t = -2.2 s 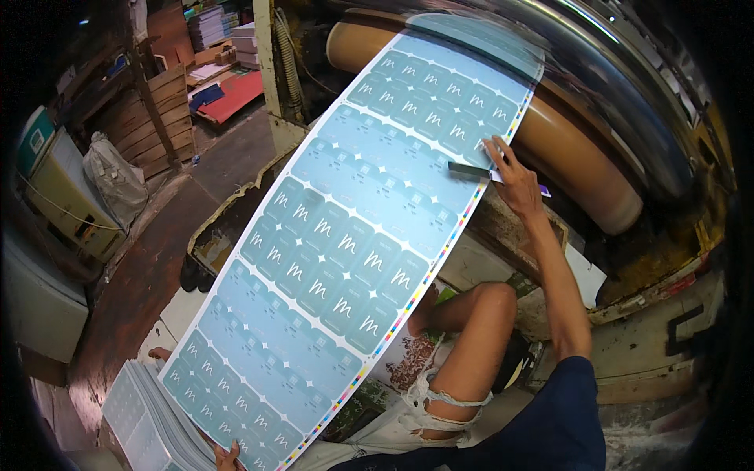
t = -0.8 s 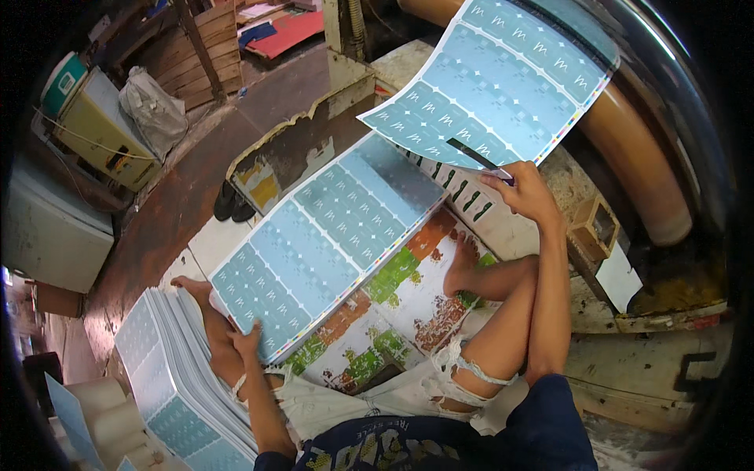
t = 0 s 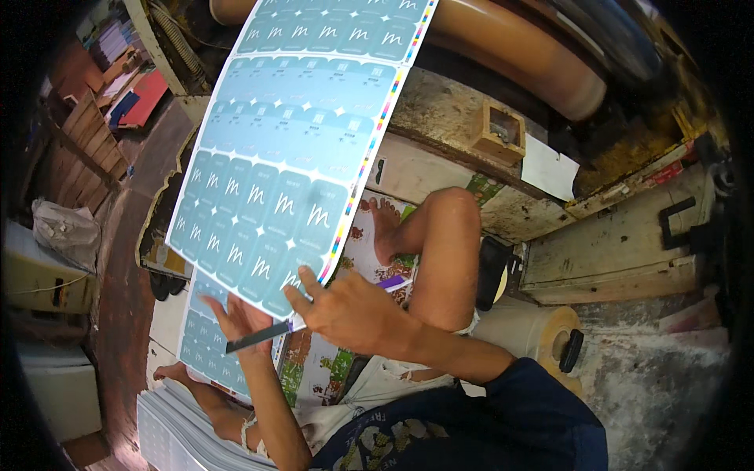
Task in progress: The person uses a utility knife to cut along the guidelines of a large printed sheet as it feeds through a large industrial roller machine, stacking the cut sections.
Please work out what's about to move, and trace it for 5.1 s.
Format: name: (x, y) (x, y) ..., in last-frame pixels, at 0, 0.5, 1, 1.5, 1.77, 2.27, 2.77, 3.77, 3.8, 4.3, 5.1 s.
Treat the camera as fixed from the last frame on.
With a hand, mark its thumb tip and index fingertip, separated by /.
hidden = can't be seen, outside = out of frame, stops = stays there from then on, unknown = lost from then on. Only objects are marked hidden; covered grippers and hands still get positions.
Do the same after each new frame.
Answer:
purple-handled utility knife: (295, 324) (511, 209) (532, 243) (554, 257) (546, 202) (436, 105) (441, 77) (408, 42) (413, 37) (375, 116) (427, 85)
blue and teal printed sheet: (306, 118) (274, 135) (285, 130) (261, 238) (249, 239) (246, 252) (271, 270) (210, 238) (215, 238) (41, 170) (41, 170)
blue and teal printed sheet: hidden hidden hidden hidden outside outside (367, 15) outside outside outside outside
left hand: (232, 286)/(244, 257) (225, 331)/(215, 318) (221, 359)/(212, 348) (238, 402)/(230, 391) (232, 416)/(222, 411) (253, 423)/(239, 416) (263, 435)/(254, 438) (220, 386)/(212, 388) (220, 384)/(210, 388) (286, 398)/(210, 392) (328, 260)/(307, 253)
right hand: (321, 314)/(296, 279) (475, 207)/(470, 216) (511, 241)/(514, 240) (539, 242)/(538, 257) (548, 183)/(548, 180) (431, 88)/(423, 88) (456, 71)/(425, 48) (417, 60)/(407, 54) (418, 57)/(408, 52) (407, 126)/(405, 117) (454, 93)/(457, 109)

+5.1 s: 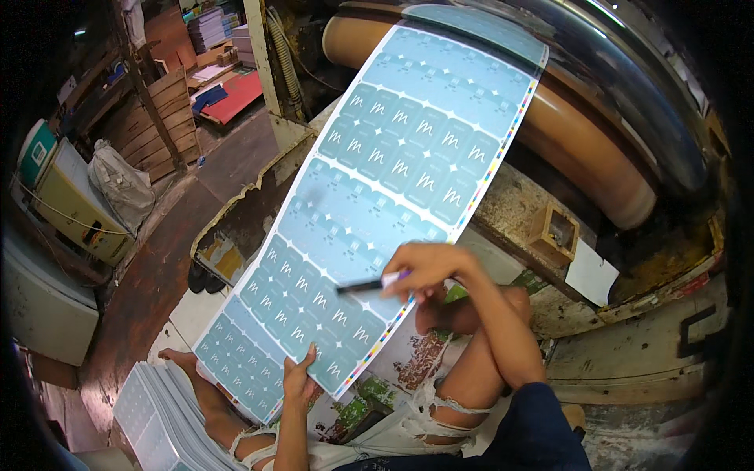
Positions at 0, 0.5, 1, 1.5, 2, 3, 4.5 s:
purple-handled utility knife: (379, 283) (532, 123) (477, 172) (418, 223) (361, 265) (329, 315) (499, 374)
blue and teal printed sheet: (383, 200) (369, 212) (350, 242) (267, 353) (244, 366) (256, 349) hidden
blue and teal printed sheet: hidden (460, 49) (457, 73) (376, 187) (341, 219) (336, 256) (317, 267)
left hand: (315, 348)/(306, 339) (287, 378)/(269, 362) (269, 405)/(259, 390) (227, 428)/(217, 421) (215, 421)/(207, 416) (265, 409)/(223, 393) (253, 374)/(249, 363)
right hand: (389, 294)/(396, 297) (534, 104)/(524, 108) (523, 140)/(529, 117) (429, 240)/(418, 234) (372, 278)/(366, 270) (336, 321)/(340, 313) (480, 370)/(486, 368)

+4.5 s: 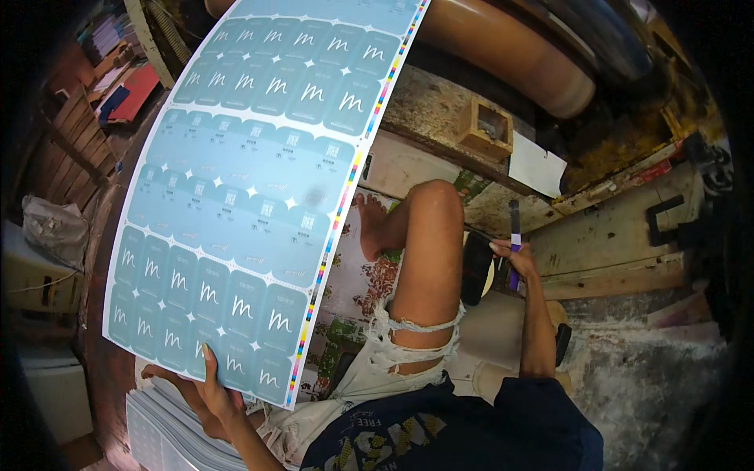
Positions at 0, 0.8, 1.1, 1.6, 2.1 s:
purple-handled utility knife: (515, 244) (506, 112) (430, 55) (402, 38) (396, 11)
blue and teal printed sheet: (250, 153) (228, 217) (216, 232) (211, 251) (193, 260)
left hand: (208, 352)/(197, 337) (204, 408)/(192, 398) (203, 417)/(187, 412) (205, 418)/(193, 411) (195, 423)/(185, 416)
right hand: (493, 244)/(495, 242) (510, 105)/(504, 98) (430, 44)/(421, 43) (423, 40)/(415, 10) (421, 20)/(395, 11)

